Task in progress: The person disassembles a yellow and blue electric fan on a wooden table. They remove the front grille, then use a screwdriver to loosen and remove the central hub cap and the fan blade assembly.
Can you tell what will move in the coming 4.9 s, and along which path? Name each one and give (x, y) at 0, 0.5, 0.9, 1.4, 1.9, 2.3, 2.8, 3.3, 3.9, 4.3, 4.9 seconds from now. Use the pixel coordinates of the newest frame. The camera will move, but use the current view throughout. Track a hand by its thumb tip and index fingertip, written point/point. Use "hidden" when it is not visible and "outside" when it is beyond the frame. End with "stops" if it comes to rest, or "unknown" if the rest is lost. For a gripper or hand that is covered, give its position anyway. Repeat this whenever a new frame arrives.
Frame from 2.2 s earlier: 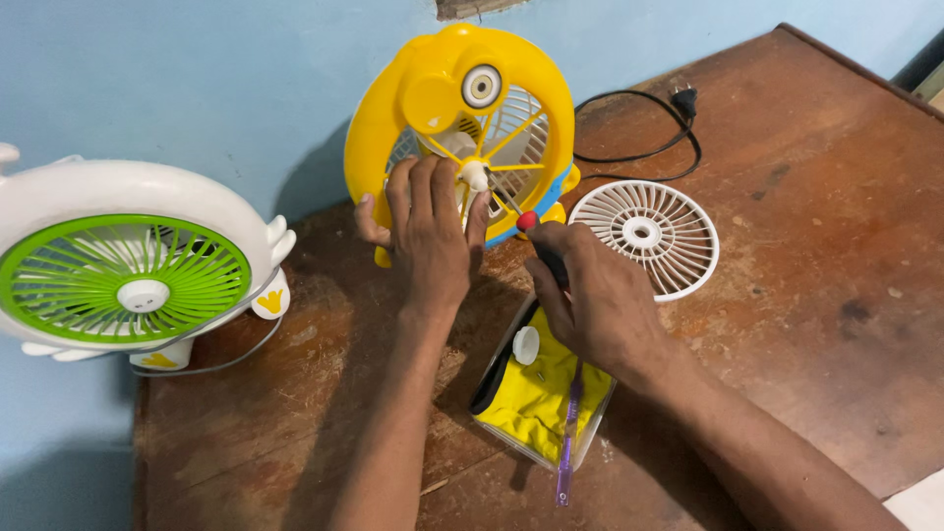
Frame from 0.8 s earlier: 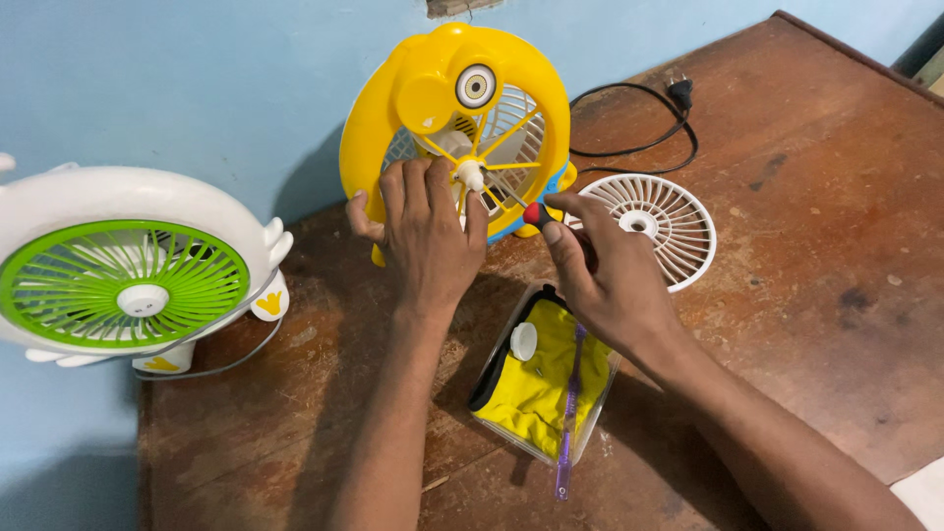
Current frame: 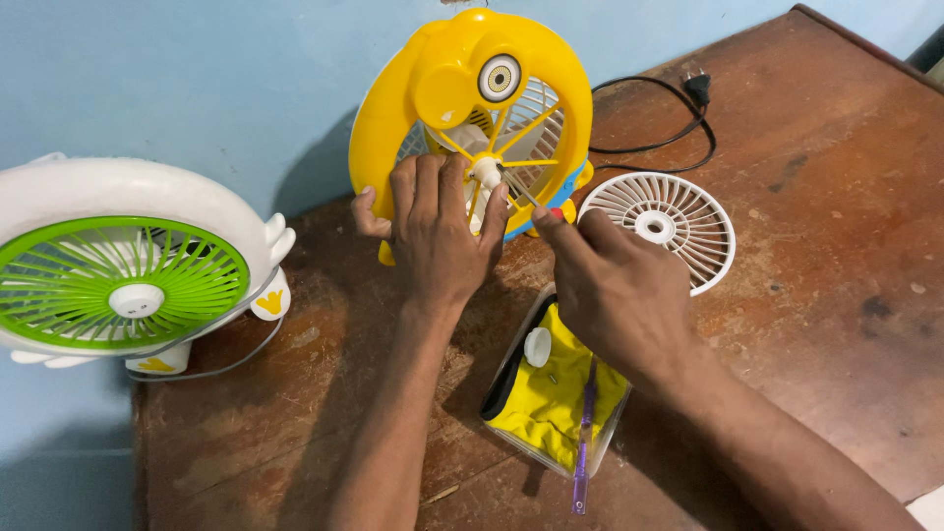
red and black screwdriver: (552, 226) (574, 228) (580, 219) (586, 215) (565, 222) (548, 237) (556, 224) (572, 216) (553, 235) (575, 221) (577, 219)
right hand: (556, 258)/(542, 218) (573, 240)/(585, 202) (576, 237)/(588, 198) (591, 234)/(629, 196) (581, 254)/(587, 216) (567, 287)/(562, 226) (587, 259)/(564, 205) (586, 230)/(598, 191) (567, 277)/(547, 239) (583, 234)/(617, 181) (590, 239)/(627, 196)

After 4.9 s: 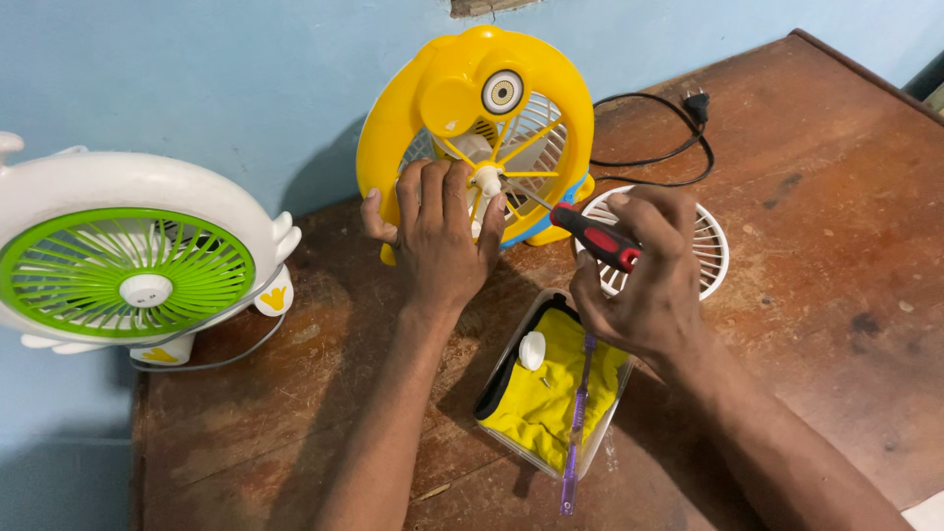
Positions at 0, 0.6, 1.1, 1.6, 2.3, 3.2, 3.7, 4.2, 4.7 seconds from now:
red and black screwdriver: (580, 227) (577, 230) (584, 228) (561, 248) (571, 240) (566, 241) (581, 234) (643, 194) (623, 211)
left hand: (503, 200)/(468, 168) (502, 200)/(468, 168) (504, 200)/(471, 169) (501, 202)/(467, 167) (501, 199)/(468, 169) (498, 185)/(497, 172) (496, 183)/(495, 170) stops
right hand: (591, 248)/(629, 206) (579, 245)/(620, 196) (584, 243)/(627, 196) (561, 263)/(574, 234) (570, 257)/(601, 204) (559, 258)/(579, 219) (584, 249)/(606, 200) (653, 200)/(674, 194) (626, 212)/(643, 208)

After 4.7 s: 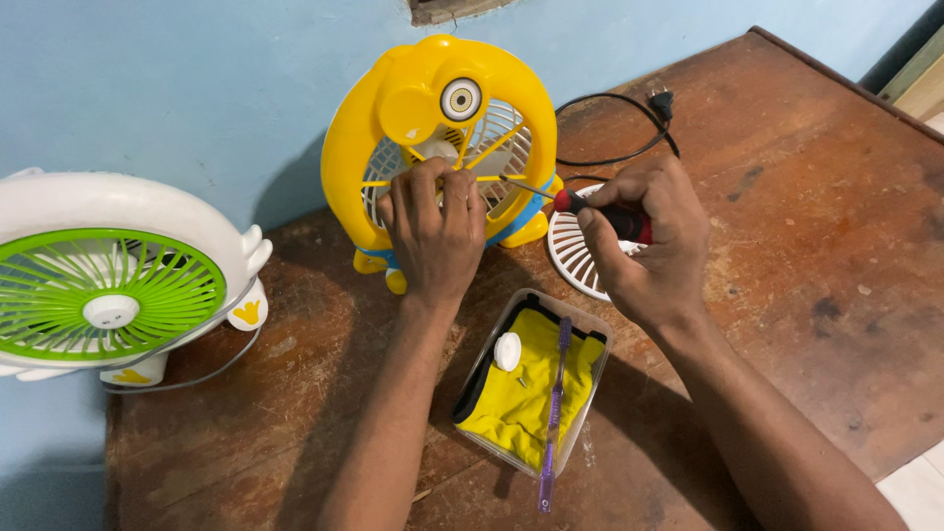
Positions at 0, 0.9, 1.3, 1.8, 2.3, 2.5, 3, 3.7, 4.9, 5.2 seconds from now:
red and black screwdriver: (584, 209) (572, 215) (572, 217) (571, 217) (573, 218) (572, 217) (571, 219) (600, 193) (594, 191) (579, 190)
left hand: (468, 182)/(464, 174) (469, 180)/(461, 174) (469, 186)/(471, 174) (466, 184)/(466, 173) (472, 179)/(466, 174) (471, 180)/(467, 171) (471, 186)/(469, 176) (541, 240)/(538, 228) (412, 195)/(394, 183) (436, 224)/(393, 180)
right hand: (587, 210)/(603, 205) (580, 218)/(591, 211) (579, 219)/(590, 212) (578, 220)/(589, 213) (579, 218)/(587, 213) (580, 219)/(588, 213) (579, 220)/(590, 213) (613, 189)/(626, 184) (621, 170)/(626, 170) (623, 169)/(618, 175)

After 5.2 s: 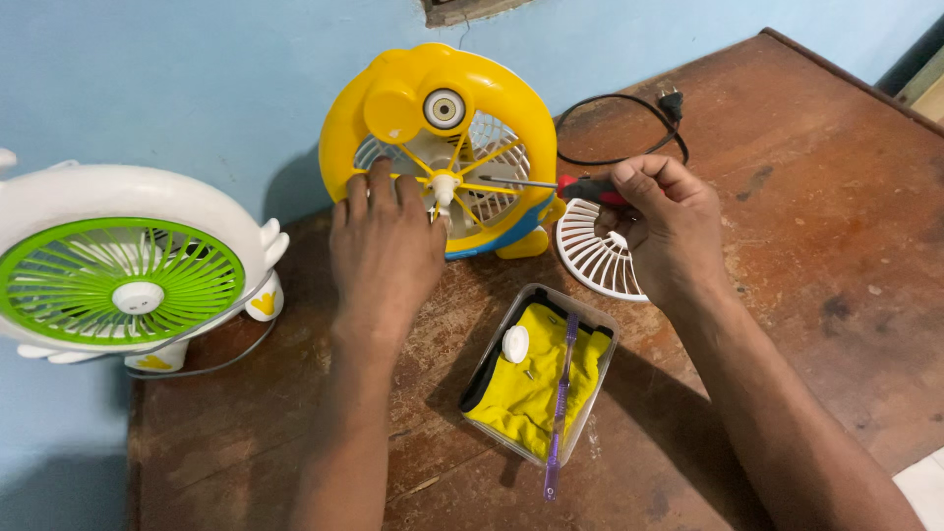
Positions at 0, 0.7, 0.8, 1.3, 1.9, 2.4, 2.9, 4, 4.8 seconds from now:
red and black screwdriver: (583, 189) (574, 189) (562, 203) (522, 231) (515, 246) (518, 247) (512, 245) stops
left hand: (444, 222)/(403, 180) (451, 196)/(423, 177) (450, 197)/(425, 174) (459, 210)/(431, 178) (467, 213)/(435, 177) (465, 219)/(433, 180) (466, 220)/(432, 183) (460, 223)/(430, 181) (453, 211)/(431, 177)
right hand: (625, 168)/(620, 174) (599, 204)/(600, 183) (584, 214)/(587, 192) (528, 260)/(538, 225) (513, 274)/(516, 238) (535, 264)/(548, 242) (516, 277)/(547, 237) (515, 273)/(536, 219) (521, 270)/(549, 209)

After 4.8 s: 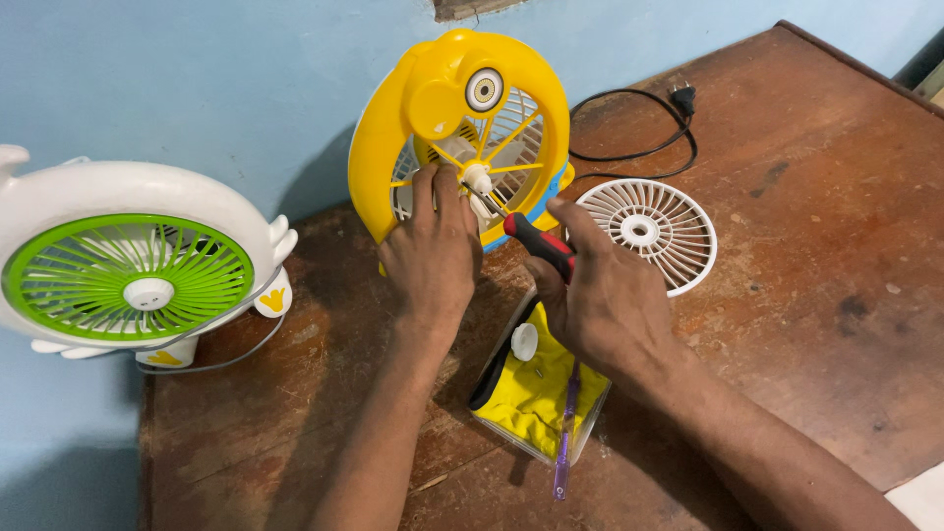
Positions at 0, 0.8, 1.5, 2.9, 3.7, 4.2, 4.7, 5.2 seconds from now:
right hand: (535, 268)/(566, 206) (537, 264)/(564, 207) (544, 272)/(558, 210) (534, 273)/(572, 225) (540, 267)/(582, 191) stops

